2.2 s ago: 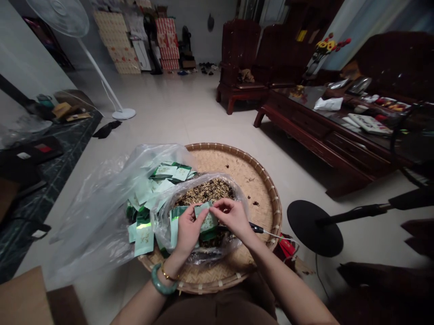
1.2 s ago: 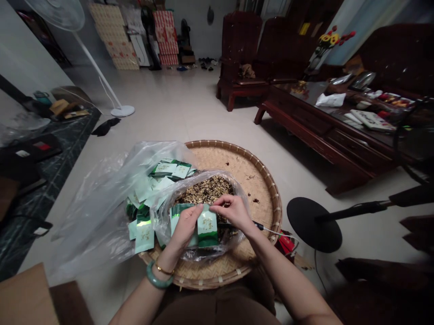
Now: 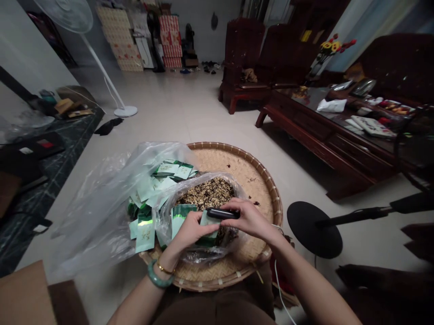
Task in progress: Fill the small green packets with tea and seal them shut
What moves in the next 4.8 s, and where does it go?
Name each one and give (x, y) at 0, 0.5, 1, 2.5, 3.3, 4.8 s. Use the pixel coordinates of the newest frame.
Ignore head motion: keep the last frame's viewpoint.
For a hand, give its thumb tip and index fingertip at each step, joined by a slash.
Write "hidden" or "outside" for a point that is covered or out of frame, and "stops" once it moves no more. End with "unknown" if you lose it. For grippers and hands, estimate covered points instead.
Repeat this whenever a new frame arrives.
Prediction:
small green tea packet: (209, 227) (209, 221) (210, 226) (205, 217) (211, 233) (185, 172)
black handheld heat sealer: (227, 214) (229, 208) (225, 206) (242, 209) hidden (248, 222)
left hand: (219, 227)/(214, 226) (216, 222)/(215, 218) (218, 222)/(216, 220) (211, 218)/(211, 211) (210, 208)/(208, 221) (186, 209)/(185, 193)
right hand: (220, 225)/(217, 212) (222, 220)/(220, 200) (218, 215)/(217, 204) (236, 217)/(230, 209) (215, 214)/(213, 210) (195, 218)/(189, 209)

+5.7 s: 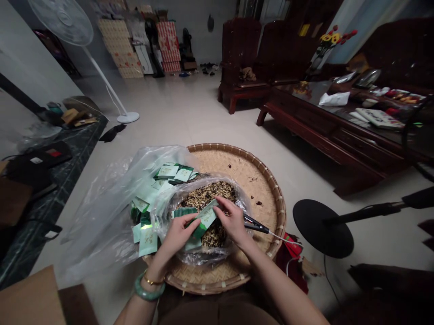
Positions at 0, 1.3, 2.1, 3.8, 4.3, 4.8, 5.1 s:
small green tea packet: (204, 219) (210, 216) (209, 214) (189, 209) (193, 212) (200, 212) (203, 213)
left hand: (202, 221)/(204, 216) (199, 215)/(202, 210) (206, 221)/(211, 204) (196, 212)/(189, 197) (199, 215)/(193, 199) (204, 215)/(199, 199) (207, 214)/(203, 197)
right hand: (215, 207)/(213, 198) (215, 217)/(211, 216) (206, 214)/(213, 230) (199, 207)/(197, 192) (211, 187)/(208, 191) (231, 181)/(224, 183) (230, 178)/(217, 182)

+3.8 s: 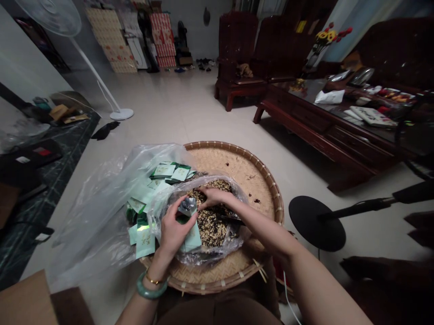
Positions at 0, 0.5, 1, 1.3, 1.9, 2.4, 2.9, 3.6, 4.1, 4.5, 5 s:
small green tea packet: (187, 209) (190, 211) (198, 212) (201, 212) (202, 212) (201, 211) (202, 220) (207, 228) (202, 214) (202, 218) (201, 213)
left hand: (194, 212)/(187, 196) (197, 215)/(190, 199) (202, 215)/(197, 199) (206, 213)/(201, 197) (208, 212)/(202, 197) (207, 214)/(197, 194) (207, 221)/(202, 196) (208, 217)/(203, 225) (195, 208)/(192, 200) (195, 213)/(192, 220) (194, 209)/(184, 192)
right hand: (197, 206)/(194, 191) (209, 186)/(206, 190) (229, 179)/(222, 182) (228, 177)/(215, 181) (221, 188)/(198, 199) (211, 215)/(208, 200) (207, 218)/(202, 218) (210, 212)/(210, 216) (213, 225)/(213, 225) (221, 226)/(214, 225) (211, 223)/(216, 225)

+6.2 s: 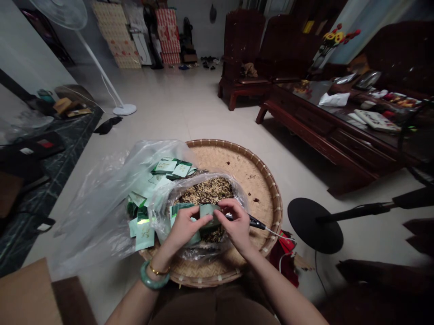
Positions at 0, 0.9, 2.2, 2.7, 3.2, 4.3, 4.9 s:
small green tea packet: (207, 217) (211, 225) (210, 226) (207, 222) (211, 228) (209, 225) (207, 223)
black handheld heat sealer: (253, 221) (253, 221) (253, 221) (238, 215) (231, 220) (224, 208) (224, 208)
left hand: (211, 216)/(208, 219) (208, 211)/(208, 211) (220, 225)/(217, 221) (216, 221)/(214, 216) (219, 232)/(218, 228) (217, 217)/(216, 211) (212, 200)/(213, 198)
right hand: (217, 210)/(219, 207) (216, 211)/(222, 207) (215, 214)/(216, 210) (241, 224)/(238, 209) (234, 231)/(229, 217) (225, 214)/(223, 208) (220, 212)/(216, 209)

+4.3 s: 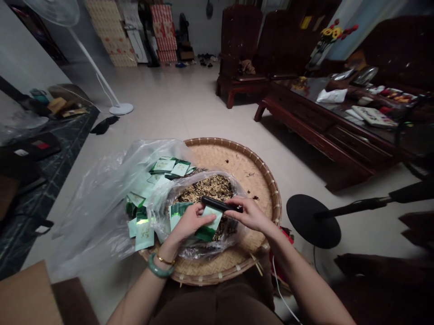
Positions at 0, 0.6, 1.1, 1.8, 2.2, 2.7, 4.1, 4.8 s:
small green tea packet: (209, 223) (206, 222) (201, 217) (210, 222) (172, 165) stops
small green tea packet: hidden hidden hidden hidden hidden (186, 224) (205, 213) (210, 210)
black handheld heat sealer: (223, 206) (223, 206) (237, 200) (232, 216) stops
left hand: (217, 216)/(216, 209) (211, 199)/(212, 197) (209, 207)/(207, 193) (204, 198)/(208, 210) (180, 196)/(179, 189) (181, 209)/(186, 198) (201, 213)/(202, 211) (199, 206)/(200, 213)
right hand: (225, 212)/(222, 207) (220, 211)/(216, 207) (233, 209)/(232, 201) (212, 201)/(215, 206) (185, 168)/(189, 158) (189, 225)/(189, 200) (217, 208)/(212, 208) (218, 207)/(222, 217)

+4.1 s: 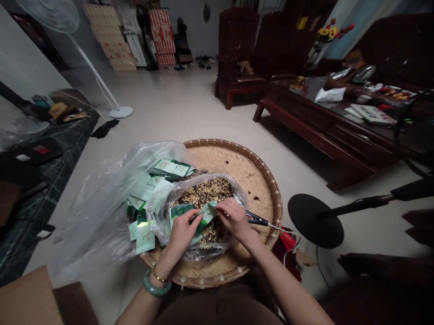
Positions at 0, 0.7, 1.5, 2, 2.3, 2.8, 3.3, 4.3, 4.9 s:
small green tea packet: (205, 215) (210, 211) (206, 210) (198, 210) (194, 209) (193, 211) (197, 210) (205, 210) (205, 217)
left hand: (202, 215)/(203, 213) (200, 207)/(201, 215) (206, 215)/(207, 199) (199, 214)/(196, 198) (199, 215)/(190, 197) (199, 214)/(189, 203) (201, 215)/(193, 203) (208, 213)/(206, 198) (206, 210)/(212, 209)
right hand: (217, 209)/(212, 210) (219, 208)/(222, 219) (224, 196)/(215, 203) (208, 196)/(198, 189) (213, 196)/(203, 189) (197, 184)/(195, 184) (212, 184)/(210, 187) (235, 177)/(224, 185) (226, 180)/(218, 187)

